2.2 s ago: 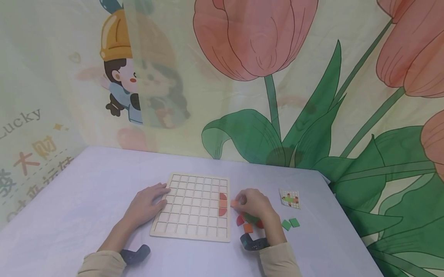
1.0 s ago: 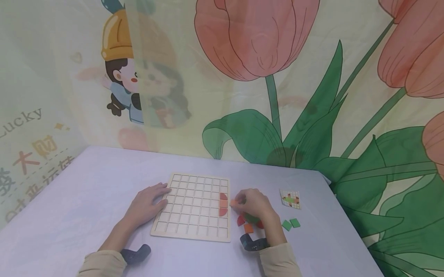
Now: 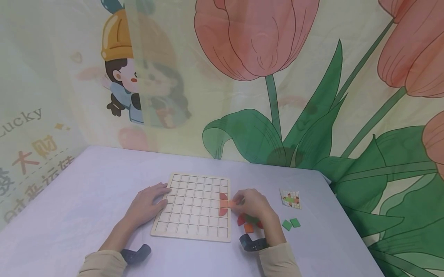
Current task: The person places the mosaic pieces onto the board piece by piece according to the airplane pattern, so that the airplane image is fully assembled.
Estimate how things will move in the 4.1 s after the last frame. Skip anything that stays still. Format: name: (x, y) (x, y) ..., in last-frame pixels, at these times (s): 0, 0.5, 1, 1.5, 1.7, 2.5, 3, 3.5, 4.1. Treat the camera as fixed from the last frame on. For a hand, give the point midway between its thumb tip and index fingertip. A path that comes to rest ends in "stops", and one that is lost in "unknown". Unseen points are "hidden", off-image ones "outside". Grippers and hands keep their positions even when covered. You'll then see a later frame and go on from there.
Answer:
orange square tile: (231, 204) (229, 204) (227, 205) (224, 205) (224, 205) (223, 206) (222, 207) (220, 209) (217, 211)
right hand: (232, 207) (229, 207) (226, 208) (224, 209) (224, 209) (223, 209) (221, 211) (219, 212) (216, 214)

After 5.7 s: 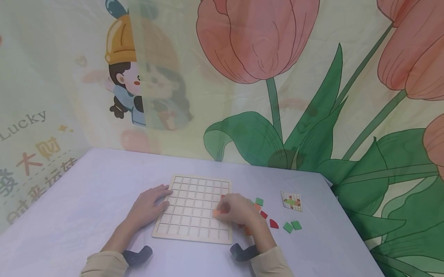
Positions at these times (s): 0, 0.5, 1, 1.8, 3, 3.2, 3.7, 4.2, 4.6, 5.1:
right hand: (216, 216) (217, 216) (216, 215) (223, 208) (221, 214) (220, 215) (220, 215) (244, 205) (253, 207) (256, 210)

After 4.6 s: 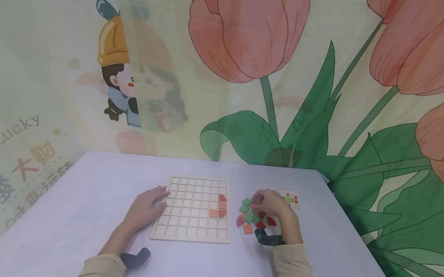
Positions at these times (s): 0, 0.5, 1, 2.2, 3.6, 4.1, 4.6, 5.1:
orange square tile: (255, 207) (254, 206) (253, 206) (253, 205) (248, 199) (241, 199) (234, 200) (228, 202)
right hand: (250, 206) (253, 208) (252, 207) (253, 207) (245, 201) (238, 200) (232, 202) (225, 204)

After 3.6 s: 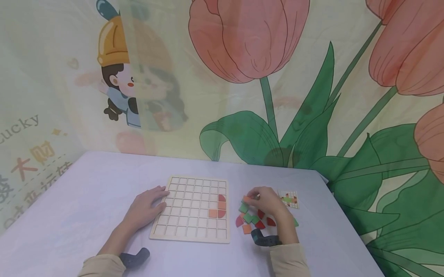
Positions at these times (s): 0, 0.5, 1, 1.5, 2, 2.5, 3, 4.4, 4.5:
orange square tile: (248, 199) (240, 199) (233, 200) (227, 202) (223, 203) (216, 208) stops
right hand: (245, 201) (237, 200) (231, 202) (225, 204) (221, 207) (213, 212) (213, 212) (214, 208) (214, 207)

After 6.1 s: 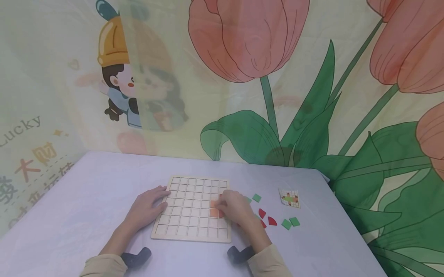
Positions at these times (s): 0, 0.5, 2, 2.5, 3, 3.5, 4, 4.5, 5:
green square tile: (257, 198) hidden (256, 197) (256, 197) (255, 196) (254, 202) (250, 199) (243, 197) (234, 199)
right hand: (215, 207) (236, 192) (257, 198) (256, 199) (256, 198) (254, 204) (251, 200) (243, 200) (234, 201)

